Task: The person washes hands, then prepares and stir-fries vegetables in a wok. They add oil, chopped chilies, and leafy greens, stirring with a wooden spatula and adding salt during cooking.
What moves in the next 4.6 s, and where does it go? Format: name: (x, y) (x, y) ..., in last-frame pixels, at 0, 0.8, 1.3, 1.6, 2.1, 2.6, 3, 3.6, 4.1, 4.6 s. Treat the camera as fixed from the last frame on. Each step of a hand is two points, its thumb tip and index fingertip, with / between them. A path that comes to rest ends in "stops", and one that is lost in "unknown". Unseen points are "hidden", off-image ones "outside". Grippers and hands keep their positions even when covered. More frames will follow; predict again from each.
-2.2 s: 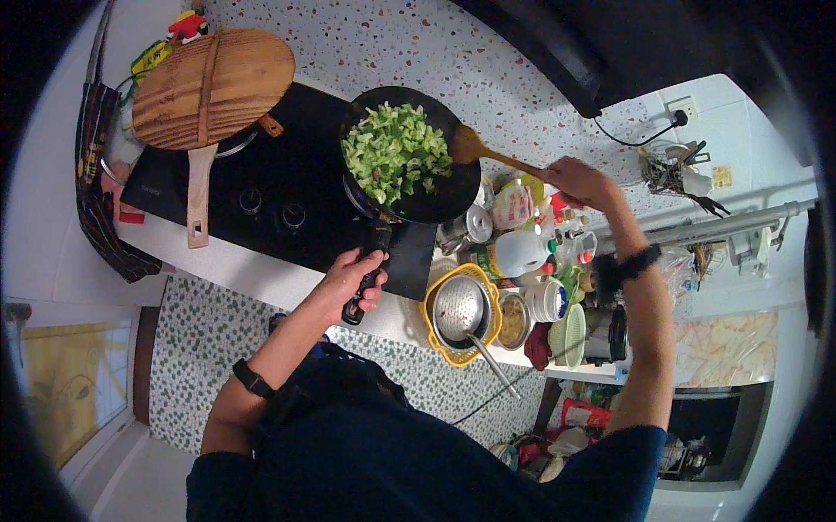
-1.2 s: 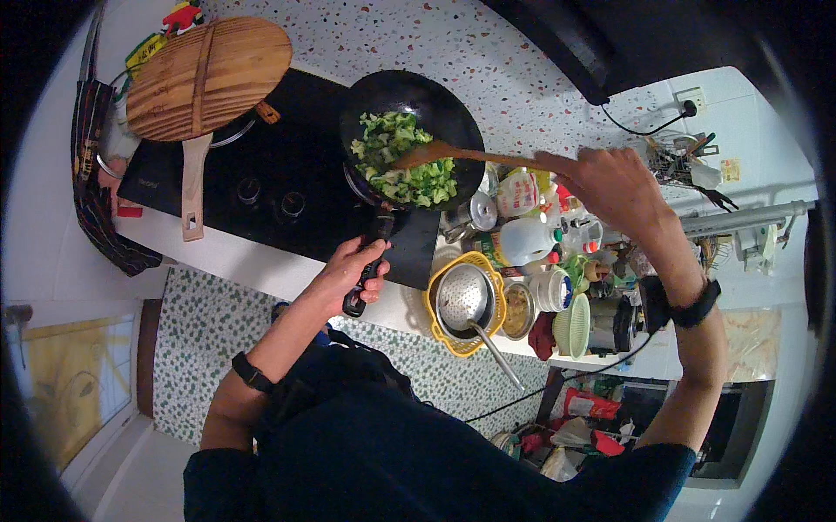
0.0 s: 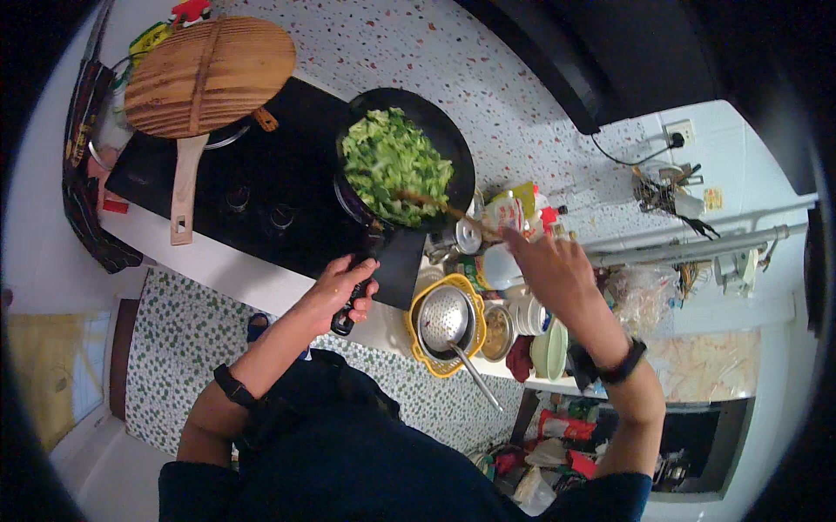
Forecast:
black wok: (405, 159) (406, 160) (405, 158) (405, 159) (403, 161) (403, 160) (408, 161) (431, 177) (425, 181) (426, 173)
long wooden spatula: (465, 218) (463, 184) (482, 164) (431, 153) (463, 199) (431, 142) (469, 235) (450, 251) (469, 271) (452, 286)
chopped leafy greens: (396, 167) (401, 178) (395, 170) (395, 175) (394, 156) (393, 166) (404, 174) (424, 182) (413, 182) (423, 176)
left hand: (374, 261)/(375, 267) (376, 264)/(379, 268) (376, 261)/(380, 268) (378, 263)/(374, 270) (378, 262)/(382, 269) (376, 263)/(381, 269) (375, 261)/(378, 267) (361, 255)/(369, 260) (326, 228)/(343, 236) (321, 222)/(339, 234)
right hand: (531, 253)/(519, 232) (532, 211)/(514, 186) (534, 204)/(524, 194) (496, 191)/(485, 173) (525, 235)/(514, 219) (487, 184)/(477, 160) (530, 268)/(510, 236) (456, 320)/(465, 292) (442, 341)/(438, 341) (437, 347)/(436, 340)

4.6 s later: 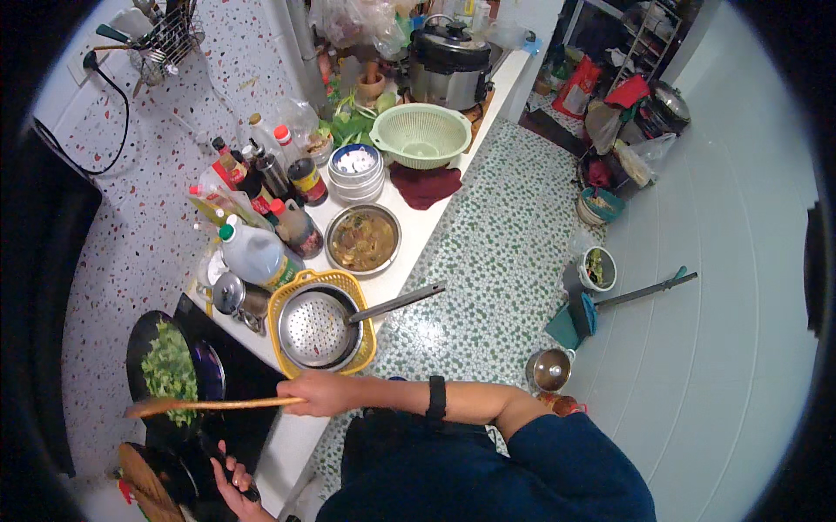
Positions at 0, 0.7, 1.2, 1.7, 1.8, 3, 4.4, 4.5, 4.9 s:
black wok: (166, 371) (167, 378) (156, 391) (156, 406) stops
long wooden spatula: (222, 405) (186, 412) (212, 406) (185, 382) (178, 377) (144, 405) (164, 410) (155, 386) (134, 346)
chopped leafy greens: (170, 371) (170, 377) (163, 392) (163, 410) (163, 410) (161, 439) (153, 444) (149, 428) (156, 412)
left hand: (210, 460)/(220, 443) (209, 455)/(224, 438) (232, 461)/(238, 452) (233, 467)/(244, 457) (222, 463)/(236, 462) (224, 440)/(233, 436) stops
right hand: (290, 414)/(292, 402) (245, 430)/(240, 417) (268, 429)/(263, 412) (259, 383)/(221, 374) (207, 346)/(187, 352) (137, 369)/(133, 383) (151, 382)/(150, 391) (149, 356)/(149, 358) (131, 324)/(136, 322)

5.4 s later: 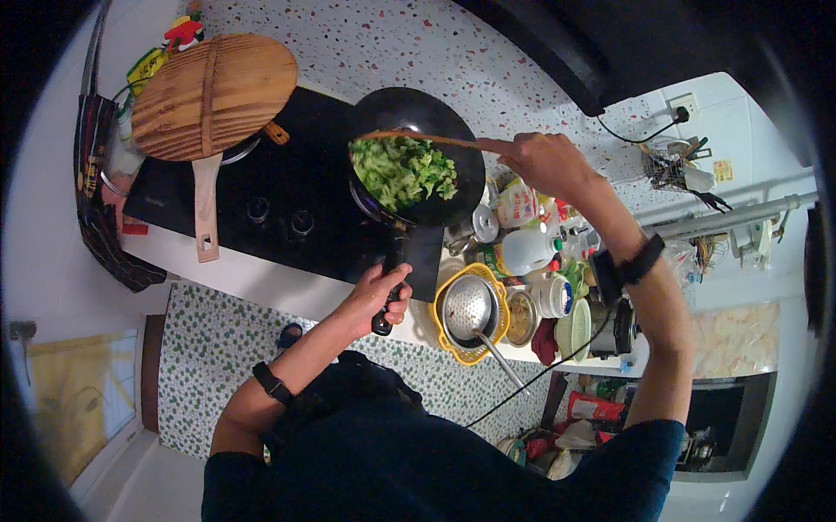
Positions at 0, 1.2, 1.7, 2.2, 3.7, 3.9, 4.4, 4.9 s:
black wok: (417, 157) (427, 164) (450, 169) (447, 177) (419, 176) (423, 181) (433, 171) (425, 166)
long wooden spatula: (439, 140) (437, 201) (420, 179) (435, 158) (379, 168) (374, 175) (433, 175) (458, 200)
chopped leafy greens: (401, 171) (412, 162) (443, 149) (431, 185) (417, 145) (406, 177) (415, 173) (413, 164)
left hand: (407, 267)/(409, 272) (402, 272)/(389, 281) (408, 282)/(397, 286) (412, 272)/(394, 290) (385, 288)/(380, 288) (383, 299)/(374, 306) (407, 271)/(395, 281) (405, 258)/(391, 271)
right hand: (513, 160)/(483, 140) (425, 265)/(416, 248) (389, 273)/(389, 265) (388, 265)/(389, 259) (369, 275)/(370, 269) (370, 277)/(373, 276) (448, 258)/(439, 246) (494, 241)/(477, 215)

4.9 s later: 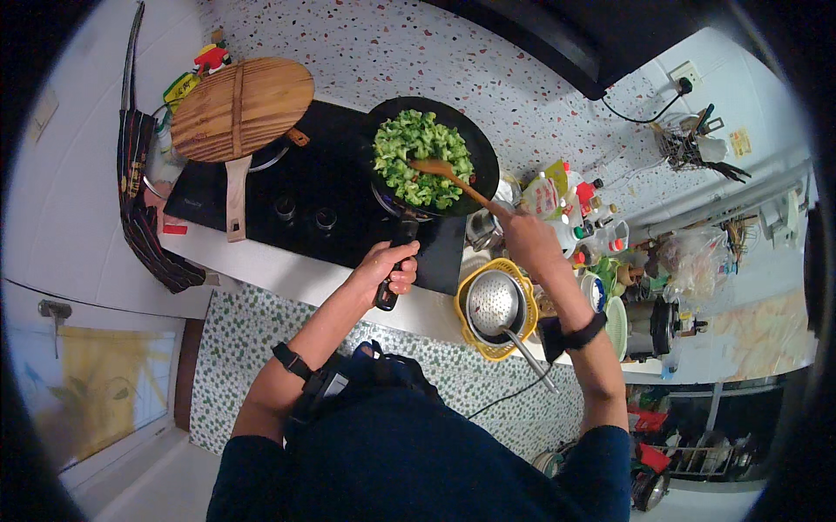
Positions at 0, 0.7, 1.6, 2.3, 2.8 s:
long wooden spatula: (468, 189) (454, 176) (516, 167) (502, 203) (516, 178)
right hand: (506, 226)/(488, 202) (507, 212)/(484, 185) (556, 185)/(557, 196) (575, 241)/(551, 213) (588, 236)/(572, 214)

